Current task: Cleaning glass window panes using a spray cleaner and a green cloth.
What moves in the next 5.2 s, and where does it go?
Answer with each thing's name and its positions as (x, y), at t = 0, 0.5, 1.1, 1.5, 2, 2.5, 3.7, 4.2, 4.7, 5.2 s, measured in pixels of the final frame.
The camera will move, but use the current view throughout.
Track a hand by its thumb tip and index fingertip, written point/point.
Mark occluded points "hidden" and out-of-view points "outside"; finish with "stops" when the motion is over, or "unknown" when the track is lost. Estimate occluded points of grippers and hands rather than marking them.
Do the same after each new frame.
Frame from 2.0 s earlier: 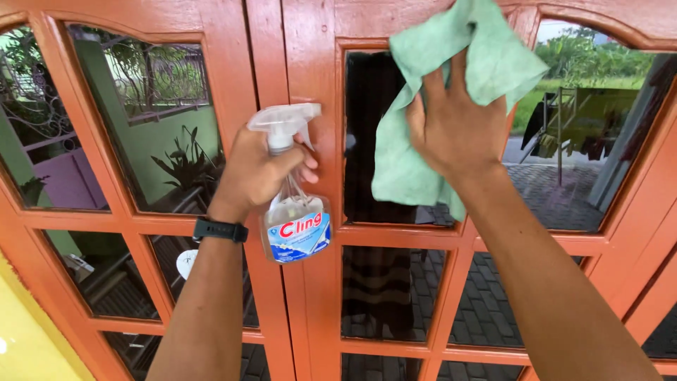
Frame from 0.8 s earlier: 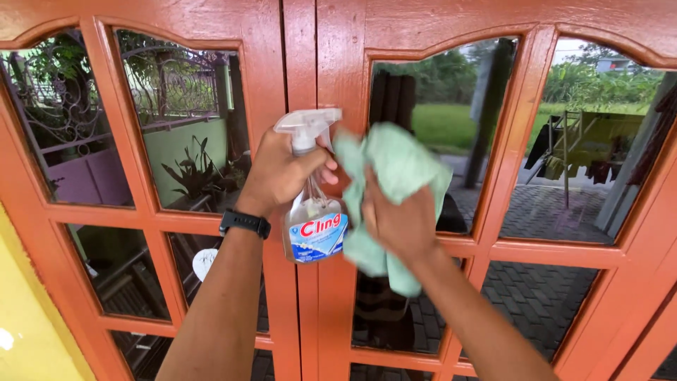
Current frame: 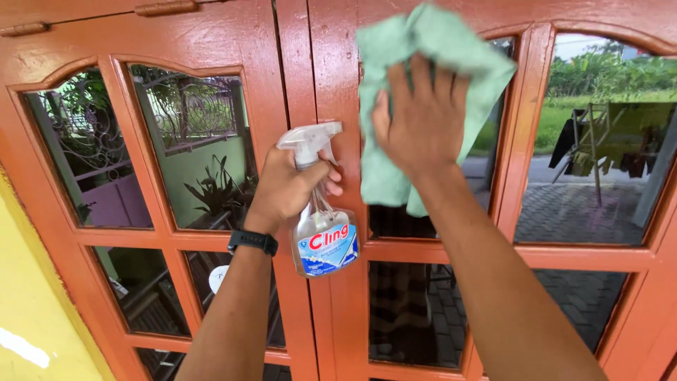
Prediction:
Cling spray bottle: (320, 212) (314, 208) (309, 203) (314, 204) stops
green cloth: (428, 101) (411, 214) (442, 148) (473, 108) (458, 174) (450, 255) (463, 195) (453, 104) (440, 147) (441, 162)
left hand: (325, 165)/(327, 157) (323, 149)/(331, 160) (321, 146)/(324, 154) (330, 145)/(335, 154) (325, 148)/(332, 159) (326, 148)/(335, 156) (322, 148)/(329, 159) (326, 143)/(333, 152) (324, 146)/(329, 154) (322, 148)/(329, 158)
right hand: (383, 94)/(397, 65) (384, 212)/(392, 204) (415, 153)/(434, 122) (435, 97)/(459, 56) (427, 169)/(440, 146) (438, 256)/(449, 244) (440, 188)/(455, 190) (403, 101)/(436, 57) (406, 141)/(414, 114) (413, 153)/(421, 130)

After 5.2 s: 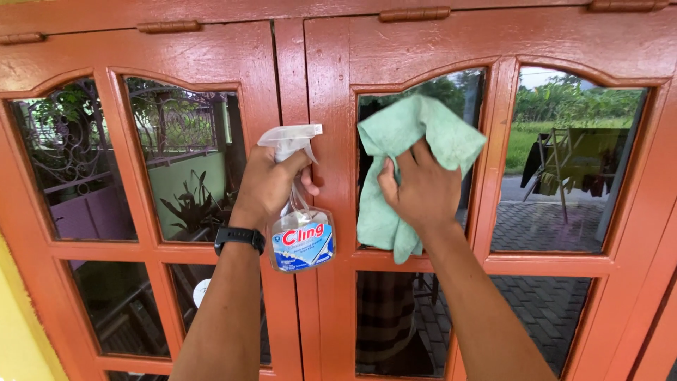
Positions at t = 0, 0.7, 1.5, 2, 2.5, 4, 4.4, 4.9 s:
green cloth: (413, 167) (409, 165) (373, 250) (403, 168) (475, 145) (416, 255) (452, 97) (432, 239)
right hand: (388, 159)/(394, 139) (384, 150)/(406, 148) (348, 258)/(360, 250) (384, 149)/(388, 133) (454, 116)/(467, 101) (397, 278)/(400, 259) (415, 91)/(436, 44) (407, 233)/(424, 229)

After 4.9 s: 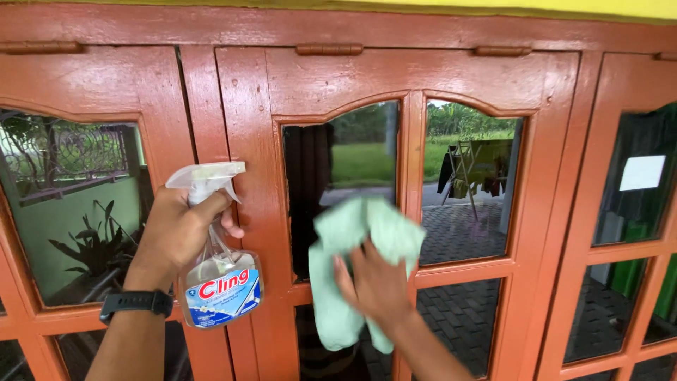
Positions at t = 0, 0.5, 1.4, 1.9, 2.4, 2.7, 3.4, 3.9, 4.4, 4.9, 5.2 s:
Cling spray bottle: (217, 256) (216, 256) (206, 261) (208, 261) (203, 259) (205, 259) (212, 257) stops
green cloth: (363, 262) (388, 163) (352, 176) (283, 202) (295, 174) (308, 242) (313, 153) (317, 309) (299, 160) (320, 305) (331, 134)
left hand: (227, 195)/(239, 197) (226, 194)/(233, 203) (215, 195)/(226, 196) (215, 193)/(222, 204) (211, 192)/(225, 190) (215, 196)/(229, 192) (220, 195)/(232, 187) (219, 197)/(228, 201) (222, 194)/(231, 203) (219, 196)/(229, 201) (223, 195)/(234, 196)
right hand: (338, 260)/(355, 253) (358, 155)/(371, 118) (332, 170)/(358, 140) (237, 190)/(260, 155) (253, 167)/(272, 140) (278, 249)/(291, 222) (282, 146)/(295, 123) (308, 330)/(303, 300) (268, 152)/(274, 115) (301, 296)/(298, 266) (292, 123)/(297, 72)

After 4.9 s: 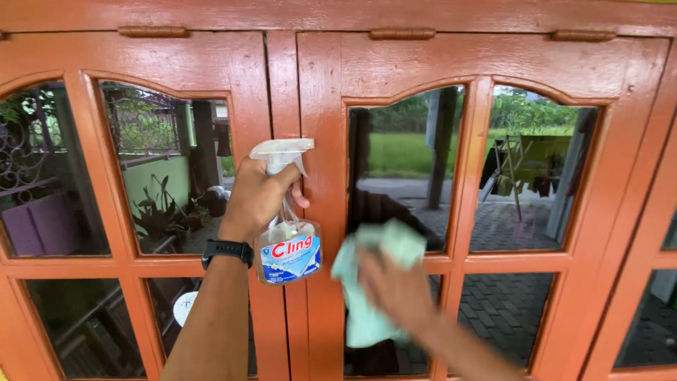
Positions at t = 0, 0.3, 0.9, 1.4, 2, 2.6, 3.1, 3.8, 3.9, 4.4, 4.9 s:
Cling spray bottle: (287, 221) (291, 222) (290, 223) (290, 216) (291, 219) (283, 224) (282, 220) (285, 223) (285, 221) (282, 225) (272, 229)
green cloth: (379, 277) (405, 113) (376, 278) (428, 101) (420, 260) (456, 153) (381, 169) (435, 251) (432, 272) (442, 110) (368, 267)
left hand: (298, 167)/(305, 173) (302, 167)/(310, 168) (302, 169)/(311, 169) (307, 165)/(314, 157) (292, 165)/(304, 160) (282, 169)/(290, 176) (289, 168)/(295, 176) (292, 169)/(303, 159) (292, 168)/(304, 165) (288, 171)/(299, 165) (280, 174)/(291, 171)
right hand: (360, 267)/(359, 239) (369, 102)/(378, 52) (360, 307)/(354, 273) (391, 81)/(410, 40) (392, 270)/(402, 245) (422, 118)/(432, 100) (375, 151)/(377, 138) (435, 227)/(434, 218) (431, 253)/(425, 246) (391, 92)/(408, 61) (347, 270)/(346, 239)

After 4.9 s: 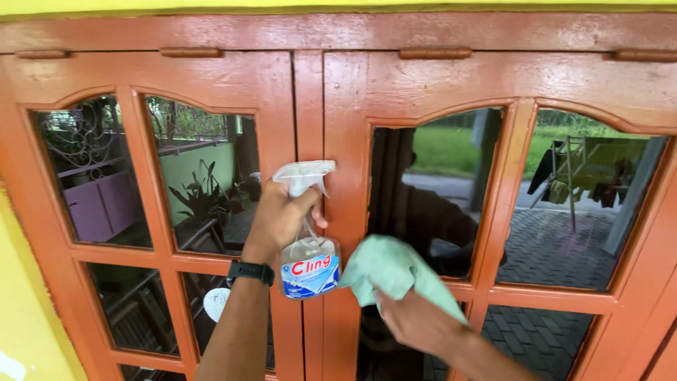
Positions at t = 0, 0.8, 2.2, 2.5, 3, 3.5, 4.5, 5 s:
green cloth: (397, 277) (396, 205) (497, 180) (443, 223) (396, 155) (385, 277) (397, 220) (443, 204)
right hand: (377, 278)/(378, 247) (353, 201)/(370, 176) (469, 148)/(479, 128) (401, 226)/(390, 202) (362, 156)/(379, 133) (368, 300)/(373, 274) (365, 221)/(376, 195) (412, 206)/(424, 174)

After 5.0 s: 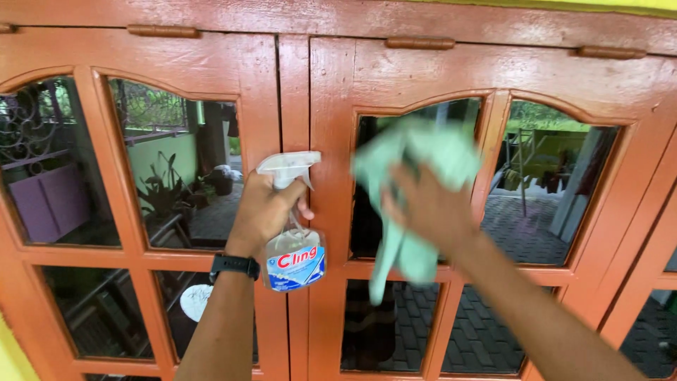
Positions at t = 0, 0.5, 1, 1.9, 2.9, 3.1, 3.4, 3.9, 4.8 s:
Cling spray bottle: (293, 231) (290, 231) (278, 236) (303, 222) (319, 203) (310, 204) (301, 206) (297, 200) (281, 211)
green cloth: (415, 196) (430, 128) (397, 245) (428, 137) (430, 182) (426, 197) (421, 221) (434, 251) (379, 263)
left hand: (302, 183)/(312, 181) (306, 183)/(318, 168) (298, 200)/(306, 172) (319, 192)/(333, 143) (328, 166)/(307, 163) (320, 154)/(323, 163) (312, 145)/(318, 159) (303, 142)/(311, 153) (291, 151)/(300, 162)
right hand: (386, 198)/(397, 167) (396, 124)/(414, 97) (376, 253)/(388, 238) (404, 126)/(431, 76) (410, 178)/(426, 149) (407, 195)/(423, 159) (405, 222)/(420, 187) (414, 257)/(429, 219) (357, 280)/(366, 277)

